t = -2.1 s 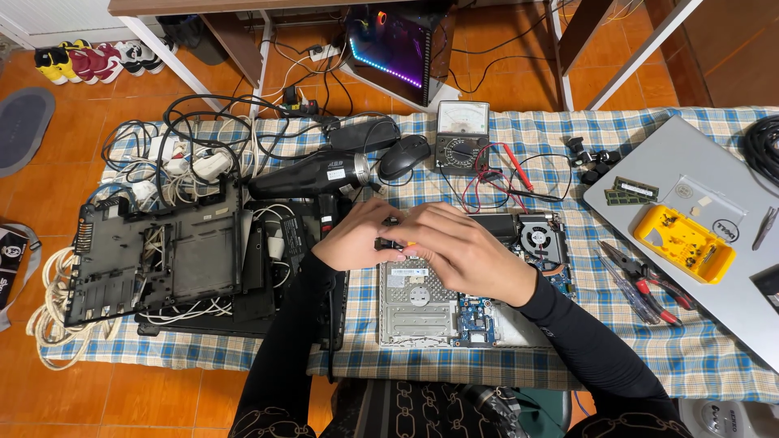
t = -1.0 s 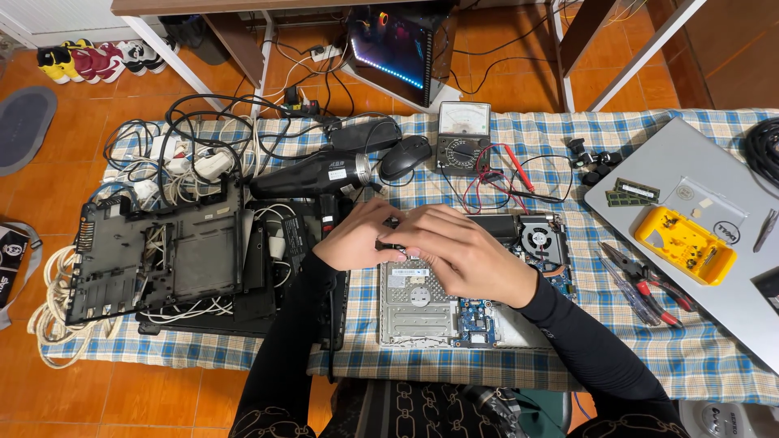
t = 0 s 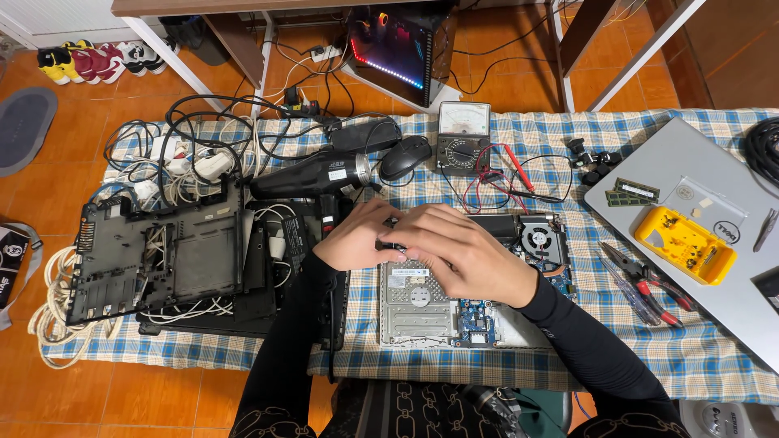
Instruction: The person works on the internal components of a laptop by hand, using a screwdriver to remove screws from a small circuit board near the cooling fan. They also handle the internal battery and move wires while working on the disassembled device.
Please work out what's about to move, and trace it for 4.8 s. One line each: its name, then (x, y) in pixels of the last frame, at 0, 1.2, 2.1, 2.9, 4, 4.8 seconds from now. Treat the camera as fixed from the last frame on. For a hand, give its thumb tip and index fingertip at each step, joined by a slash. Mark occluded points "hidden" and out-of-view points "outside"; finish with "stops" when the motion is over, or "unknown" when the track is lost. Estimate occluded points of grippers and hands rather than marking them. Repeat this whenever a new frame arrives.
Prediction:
red and yellow screwdriver: (411, 249) (410, 232) (409, 234) (408, 250) stops

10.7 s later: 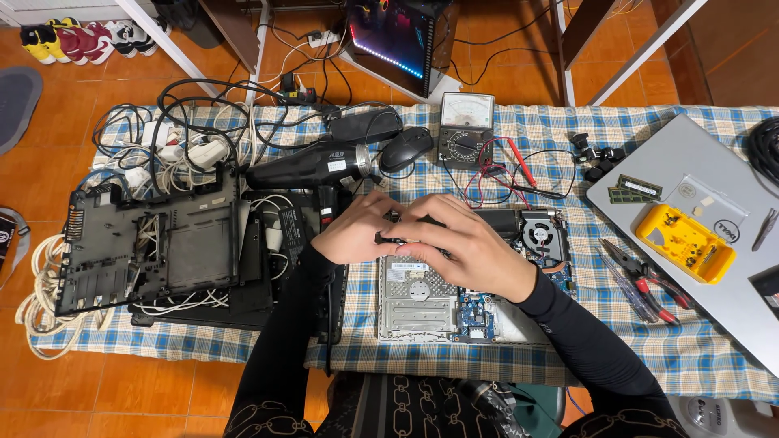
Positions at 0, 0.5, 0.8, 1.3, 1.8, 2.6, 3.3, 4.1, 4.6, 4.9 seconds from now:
red and yellow screwdriver: (403, 242) (408, 242) (410, 239) (412, 241) (409, 242) (409, 242) (413, 226) (414, 237) (414, 228) (417, 220)
right hand: (405, 256)/(391, 235) (406, 253)/(391, 231) (410, 249)/(392, 230) (410, 250)/(391, 230) (410, 250)/(392, 231) (408, 254)/(391, 235) (409, 253)/(394, 236) (410, 251)/(393, 231) (413, 237)/(397, 211) (414, 231)/(401, 206)

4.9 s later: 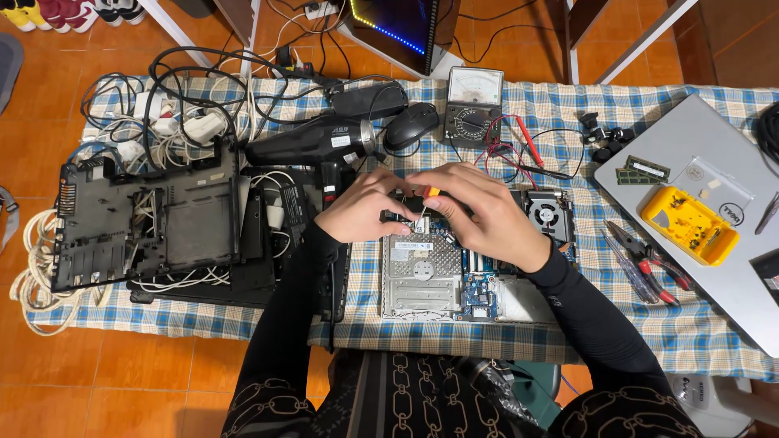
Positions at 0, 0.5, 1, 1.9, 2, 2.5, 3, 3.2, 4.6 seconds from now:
red and yellow screwdriver: (430, 195) (440, 193) (488, 176) (507, 171) (545, 169) outside outside outside (761, 206)
left hand: (404, 239)/(416, 223) (406, 239)/(415, 225) (406, 244)/(415, 224) (412, 241)/(416, 210) (419, 245)/(423, 212) (434, 305)/(430, 269) (440, 311)/(430, 285) (444, 309)/(434, 286) (415, 236)/(415, 198)
right hand: (426, 206)/(414, 180) (443, 194)/(436, 164) (509, 167)/(518, 132) (537, 154)/(553, 125) (579, 155)/(599, 124) outside outside outside outside

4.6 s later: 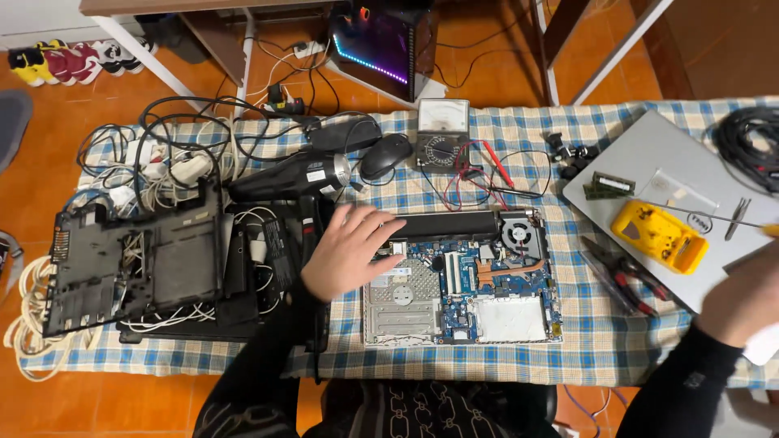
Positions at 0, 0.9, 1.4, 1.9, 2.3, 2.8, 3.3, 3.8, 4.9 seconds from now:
red and yellow screwdriver: (730, 220) (565, 196) (569, 204) (568, 219) (579, 195) (579, 189) (577, 188) (566, 193) (564, 202)
left hand: (401, 258)/(399, 222) (404, 258)/(398, 238) stops
right hand: outside (587, 210)/(586, 188) (582, 207)/(583, 185) (596, 204)/(577, 195) (585, 208)/(569, 188) (578, 212)/(566, 199) (581, 212)/(566, 198) (570, 215)/(566, 204) (565, 218)/(561, 213)

